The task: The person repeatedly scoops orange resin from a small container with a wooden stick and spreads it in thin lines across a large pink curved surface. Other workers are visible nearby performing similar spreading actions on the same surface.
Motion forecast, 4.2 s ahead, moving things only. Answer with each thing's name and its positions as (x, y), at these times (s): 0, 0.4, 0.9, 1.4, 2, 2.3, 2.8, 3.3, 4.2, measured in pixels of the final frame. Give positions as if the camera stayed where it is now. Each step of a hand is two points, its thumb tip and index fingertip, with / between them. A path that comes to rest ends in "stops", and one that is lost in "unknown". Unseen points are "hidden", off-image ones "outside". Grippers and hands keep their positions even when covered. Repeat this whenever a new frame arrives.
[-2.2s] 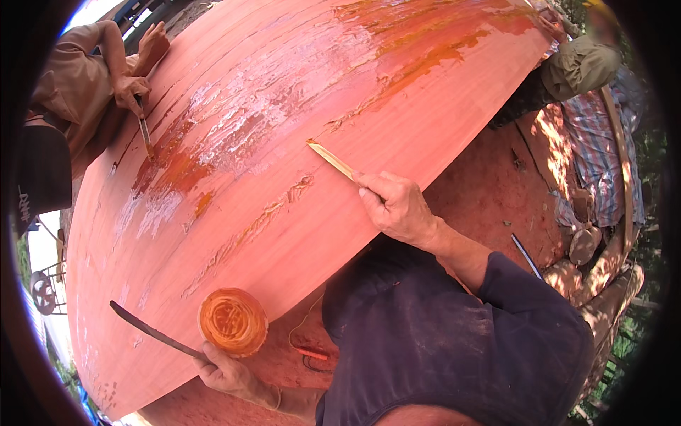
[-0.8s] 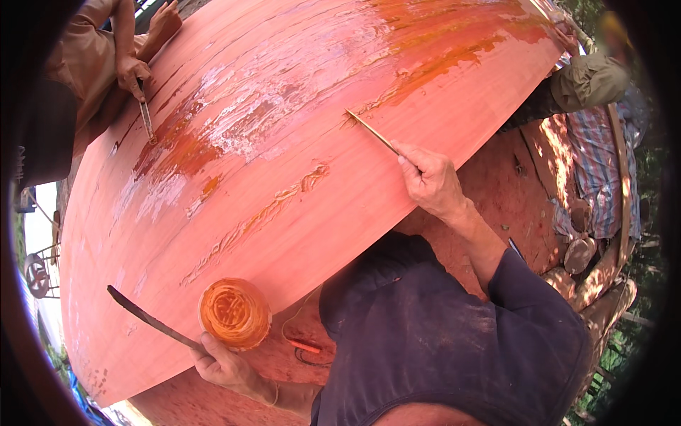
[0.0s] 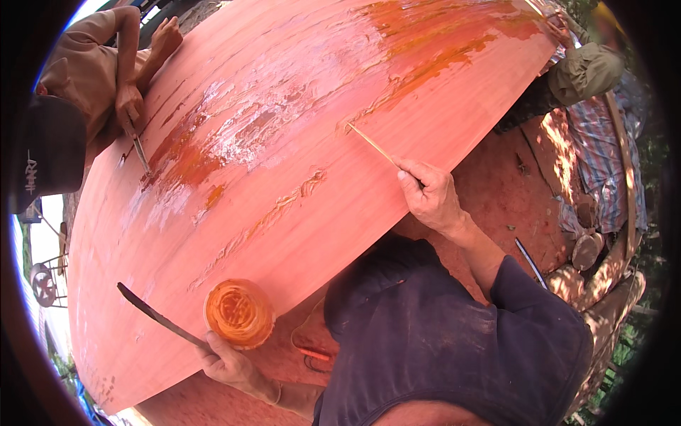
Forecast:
pale bamboo spreading stick: (380, 150) (368, 163) (365, 149) (372, 160) (390, 163) (367, 164) (444, 87) (453, 57) (445, 65)
long dark scraper strip: (162, 319) (161, 319) (162, 322) (165, 325) (162, 318) (162, 316) (162, 318) (129, 300) hidden
left hand: (204, 333)/(213, 332) (205, 333)/(214, 331) (202, 335)/(213, 333) (203, 335)/(214, 335) (202, 333)/(212, 332) (204, 329)/(207, 325) (210, 333)/(205, 329) (210, 339)/(205, 335) (205, 343)/(201, 341)
right hand: (400, 175)/(394, 158) (391, 187)/(385, 171) (389, 166)/(381, 150) (396, 178)/(386, 163) (415, 174)/(400, 168) (395, 175)/(385, 160) (474, 102)/(458, 94) (473, 65)/(466, 66) (462, 72)/(456, 69)

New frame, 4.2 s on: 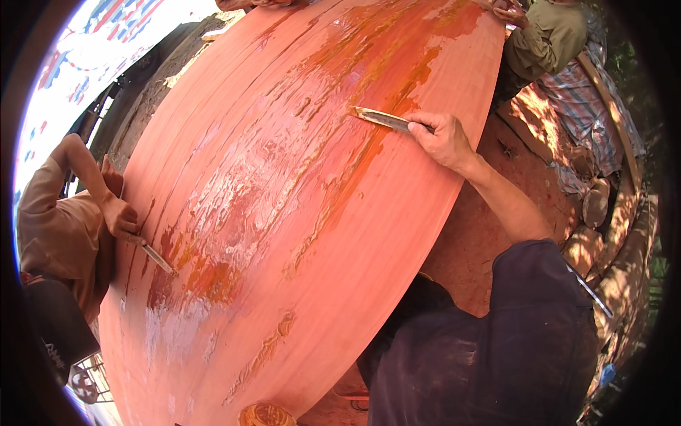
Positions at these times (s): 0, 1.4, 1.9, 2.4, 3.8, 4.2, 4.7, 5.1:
pale bamboo spreading stick: (389, 120) (379, 130) (351, 172) (343, 261) (338, 278) (328, 292) (326, 285) (337, 281)
long dark scraper strip: hidden outside outside outside outside stops
right hand: (411, 123)/(404, 120) (403, 137)/(398, 131) (379, 174)/(373, 169) (373, 267)/(362, 259) (366, 290)/(359, 278) (354, 301)/(346, 291) (355, 306)/(346, 295) (362, 300)/(356, 288)

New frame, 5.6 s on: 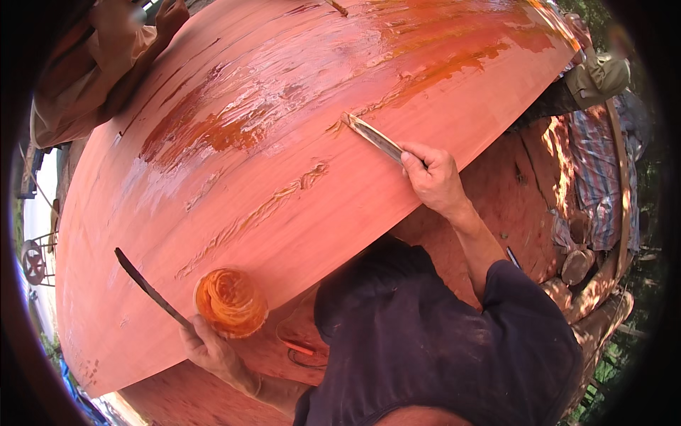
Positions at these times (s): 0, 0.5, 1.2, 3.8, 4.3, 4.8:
pale bamboo spreading stick: (381, 141) (358, 157) (361, 164) (485, 51) (477, 54) (461, 62)
right hand: (404, 155)/(395, 146) (387, 183)/(380, 166) (391, 184)/(386, 173) (501, 61)/(495, 58) (495, 65)/(489, 62) (481, 71)/(473, 69)

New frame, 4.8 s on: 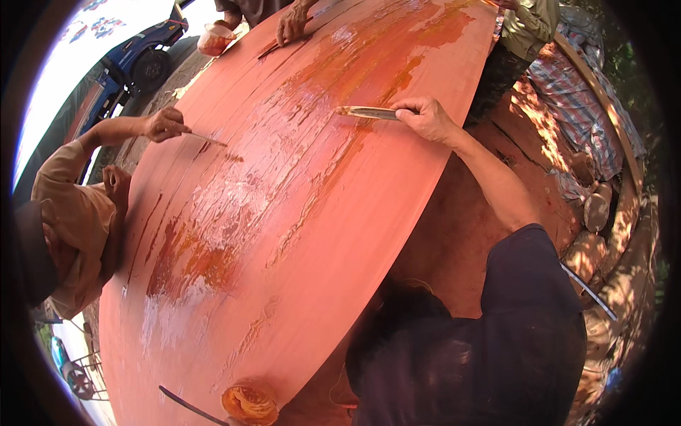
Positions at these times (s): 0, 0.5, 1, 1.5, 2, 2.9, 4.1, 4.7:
pale bamboo spreading stick: (375, 113) (326, 272) (306, 277) (301, 284) (311, 271) (306, 277) (328, 261) (301, 291)
left hand: (225, 416)/(225, 410) (233, 421)/(237, 416) stops
right hand: (398, 112)/(391, 112) (355, 273)/(345, 269) (335, 288)/(329, 275) (333, 303)/(324, 291) (336, 287)/(332, 274) (346, 287)/(328, 277) (354, 265)/(349, 258) (326, 295)/(319, 286)

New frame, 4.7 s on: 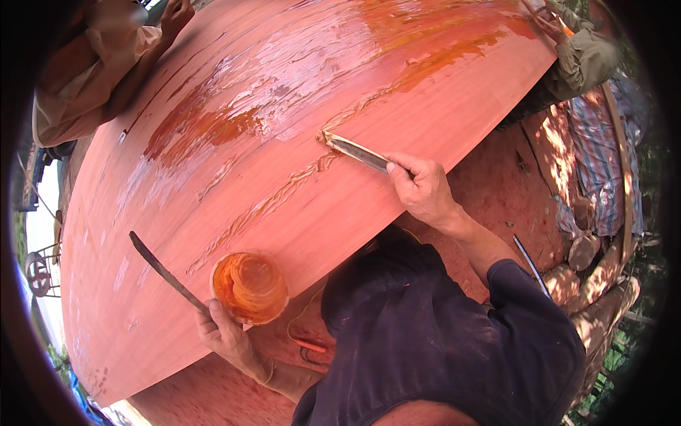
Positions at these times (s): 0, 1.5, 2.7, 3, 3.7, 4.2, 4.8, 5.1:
pale bamboo spreading stick: (363, 154) (393, 139) (357, 139) (361, 128) (394, 135) (357, 152) (319, 178) (343, 153)
right hand: (391, 165)/(383, 156) (418, 152)/(408, 145) (403, 156)/(379, 141) (406, 143)/(385, 130) (423, 144)/(415, 137) (386, 166)/(378, 152) (351, 215)/(338, 193) (369, 187)/(363, 168)

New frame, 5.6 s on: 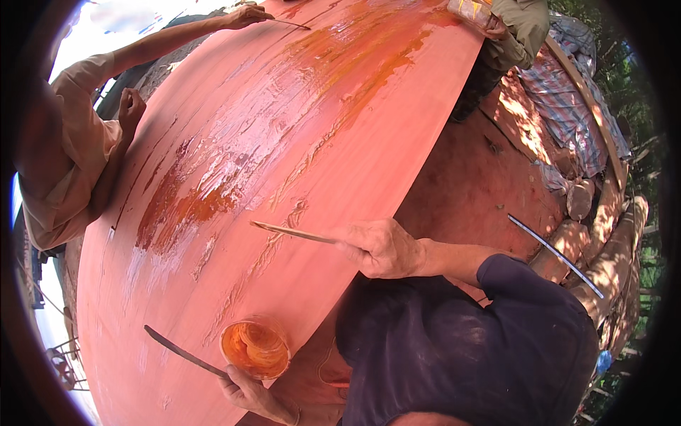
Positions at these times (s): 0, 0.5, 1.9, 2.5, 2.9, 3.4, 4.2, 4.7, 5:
pale bamboo spreading stick: (299, 233) (426, 68) (393, 35) (386, 43) (378, 48) (368, 54) (341, 167) (325, 188) (322, 199)
small container of orange resin: (255, 348) (249, 350) (260, 334) (269, 312) (255, 341) (249, 352) (257, 349) stops
long dark scraper strip: (185, 355) (156, 346) (148, 331) (159, 312) (161, 344) (169, 358) (182, 357) (188, 361) (187, 362)
left hand: (225, 367)/(230, 365) (222, 363)/(216, 366) (259, 31)/(263, 31) (222, 59)/(219, 56) (202, 336)/(197, 343) (227, 373)/(224, 377) (227, 371)/(232, 368) stops
right hand: (345, 242)/(330, 225) (451, 74)/(440, 75) (409, 36)/(405, 37) (403, 45)/(399, 45) (397, 48)/(392, 48) (387, 53)/(382, 53) (375, 165)/(360, 167) (354, 188)/(344, 189) (352, 198)/(342, 201)

